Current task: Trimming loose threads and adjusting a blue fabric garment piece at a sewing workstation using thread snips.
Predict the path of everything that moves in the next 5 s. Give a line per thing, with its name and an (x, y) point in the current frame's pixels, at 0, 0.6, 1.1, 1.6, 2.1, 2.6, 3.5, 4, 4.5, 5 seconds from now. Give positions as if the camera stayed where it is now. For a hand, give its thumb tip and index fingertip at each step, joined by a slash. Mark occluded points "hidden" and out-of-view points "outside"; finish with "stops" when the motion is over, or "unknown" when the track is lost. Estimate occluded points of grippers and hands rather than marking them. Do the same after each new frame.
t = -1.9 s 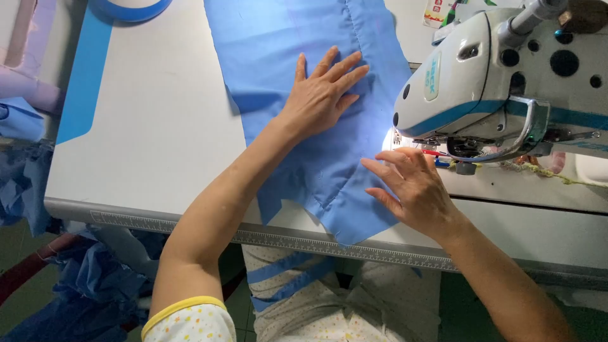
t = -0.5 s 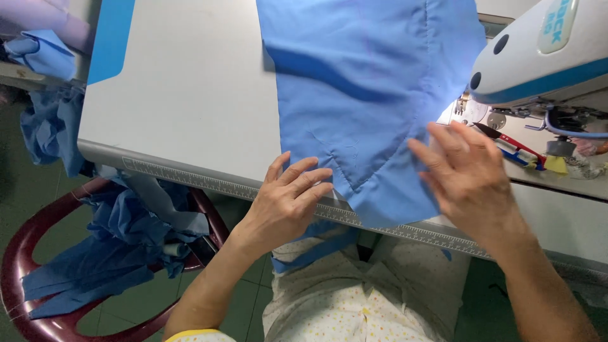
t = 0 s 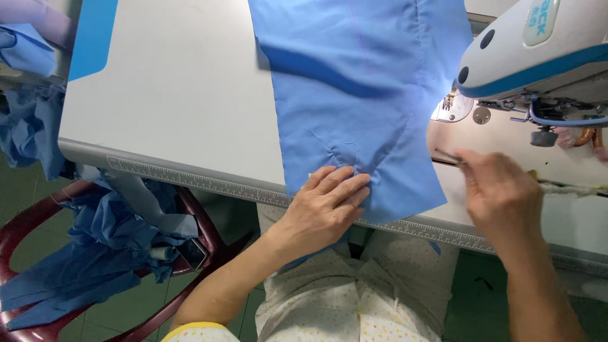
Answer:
blue fabric garment piece: (359, 100) (371, 96) (372, 95) (372, 93) stops
red and blue thread snips on a cord: (456, 159) (421, 164) (422, 165) (424, 164) (424, 164) (422, 164) (445, 155) (430, 172) stops
left hand: (363, 206)/(367, 190) (400, 195)/(405, 171) (399, 195)/(405, 172) (398, 196)/(403, 173) (397, 195)/(404, 173) (399, 195)/(406, 173) (376, 192)/(392, 183) (397, 191)/(408, 183) stops
right hand: (462, 161)/(462, 151) (441, 166)/(412, 156) (442, 168)/(415, 156) (441, 165)/(414, 153) (442, 166)/(416, 156) (430, 167)/(409, 154) (446, 164)/(441, 141) (433, 178)/(420, 158) stops

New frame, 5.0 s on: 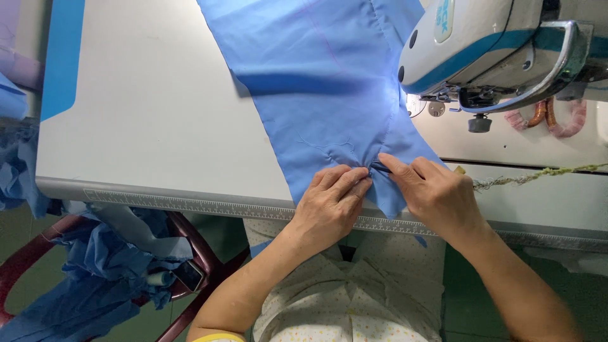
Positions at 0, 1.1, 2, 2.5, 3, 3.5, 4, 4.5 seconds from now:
red and blue thread snips on a cord: (385, 169) (392, 171) (389, 179) (484, 136) hidden hidden hidden hidden
left hand: (363, 190)/(372, 181) (363, 193)/(372, 180) (356, 193)/(366, 183) (354, 191)/(358, 182) (354, 191)/(359, 184) (359, 183)/(371, 170) (375, 183)/(388, 149) (379, 179)/(390, 153)
right hand: (397, 171)/(378, 155) (409, 169)/(378, 162) (404, 179)/(382, 165) (457, 146)/(457, 122) (417, 169)/(424, 176) (391, 172)/(395, 174) (396, 183)/(402, 186) (398, 185)/(387, 187)

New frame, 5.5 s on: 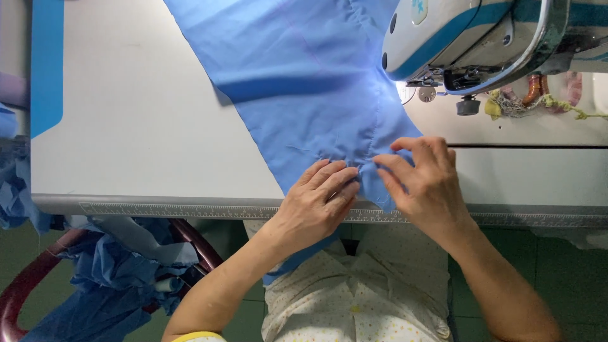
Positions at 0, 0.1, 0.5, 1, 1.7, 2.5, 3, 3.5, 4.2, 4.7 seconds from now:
blue fabric garment piece: (306, 90) (305, 91) (305, 88) (305, 93) (305, 95) (306, 71) stops
red and blue thread snips on a cord: hidden hidden hidden hidden hidden (440, 128) (466, 134) (397, 152) stops
left hand: (355, 195)/(361, 183) (357, 195)/(364, 178) (360, 194)/(361, 172) (336, 193)/(342, 185) (350, 181)/(353, 177) (347, 147)/(350, 153) (348, 152)/(352, 161) (363, 159)/(354, 169) stops
right hand: (381, 169)/(379, 161) (381, 164)/(379, 155) (363, 159)/(365, 145) (370, 198)/(365, 185) (368, 192)/(363, 182) (462, 119)/(466, 118) (475, 140)/(475, 118) (400, 149)/(388, 143) stops

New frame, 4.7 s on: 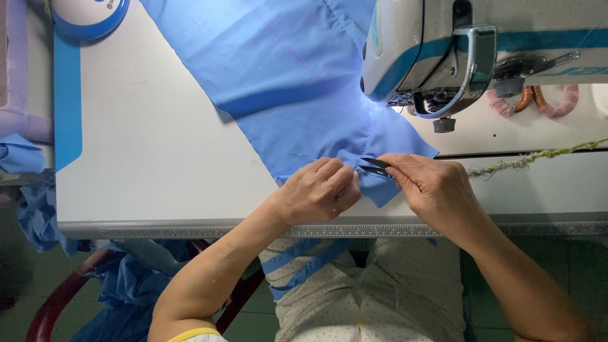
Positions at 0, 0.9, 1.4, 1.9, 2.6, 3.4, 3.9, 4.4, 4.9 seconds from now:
red and blue thread snips on a cord: (385, 169) (413, 128) (413, 128) (413, 128) (410, 156) (410, 176) (392, 178) stops
left hand: (352, 176)/(343, 189) (349, 176)/(337, 193) (348, 178)/(339, 197) (347, 175)/(342, 190) (348, 176)/(341, 193) (356, 177)/(356, 177) (352, 179)/(351, 185) (352, 178)/(342, 192) (350, 174)/(341, 194)
right hand: (389, 165)/(375, 158) (357, 165)/(359, 161) (355, 172)/(358, 166) (381, 167)/(378, 164) (428, 167)/(426, 158) (415, 193)/(412, 164) (396, 189)/(387, 163) (396, 189)/(386, 163) (398, 181)/(386, 158)

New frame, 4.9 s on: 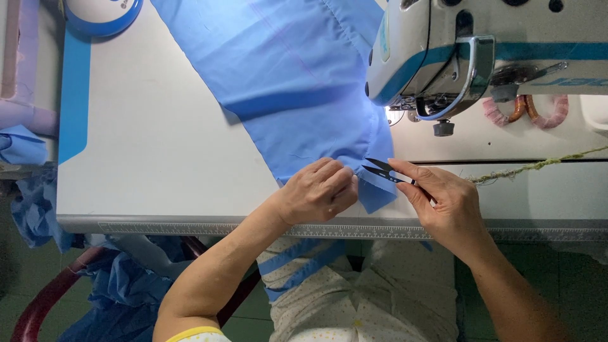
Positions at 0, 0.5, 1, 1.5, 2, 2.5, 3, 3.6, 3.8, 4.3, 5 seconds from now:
blue fabric garment piece: (296, 93) (296, 93) (296, 93) (291, 97) (293, 96) (306, 104) (304, 103) (301, 99) (302, 99) (290, 94) (289, 95)
red and blue thread snips on a cord: (395, 175) (393, 178) (418, 146) (466, 134) stops
left hand: (353, 174)/(343, 194) (350, 174)/(342, 192) (348, 175)/(342, 192) (349, 177)/(343, 193) (351, 179)/(344, 192) (285, 181)/(297, 176) (294, 161)/(300, 153) (302, 165)/(294, 166) (316, 170)/(313, 169) (317, 166)/(318, 169) (312, 171)/(309, 171)
right hand: (398, 182)/(387, 160) (394, 181)/(381, 163) (423, 160)/(423, 135) (371, 157)/(377, 164) (384, 151)/(387, 154) (368, 198)/(352, 180) (365, 195)/(350, 178) (338, 195)/(332, 174) (324, 172)/(323, 153) (321, 167)/(323, 166) (321, 167)/(321, 166)

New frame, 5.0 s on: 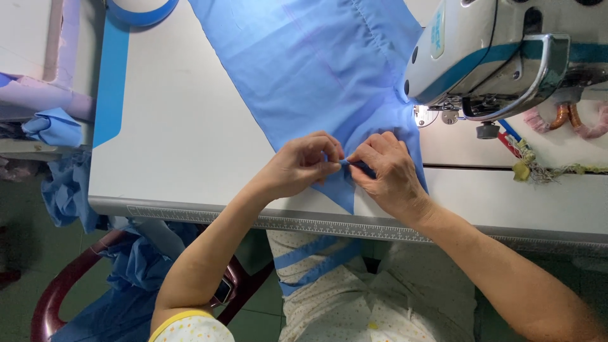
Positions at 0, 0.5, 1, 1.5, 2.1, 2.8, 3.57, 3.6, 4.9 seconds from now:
blue fabric garment piece: (323, 90) (319, 91) (322, 96) (329, 99) (331, 96) (300, 50) stops
red and blue thread snips on a cord: (508, 137) (508, 137) (508, 137) (508, 137) (481, 137) (414, 139) (400, 130) stops
left hand: (342, 167)/(339, 168) (296, 139)/(303, 138) (329, 174)/(348, 167) (325, 162)/(332, 154) (364, 183)/(377, 166) (367, 127)/(373, 129) (366, 145)/(376, 135) stops
right hand: (349, 165)/(350, 164) (351, 167)/(355, 169) (368, 198)/(359, 174) (391, 190)/(384, 189) (489, 150)/(495, 142) (413, 152)/(409, 124) (405, 146)/(399, 120) stops

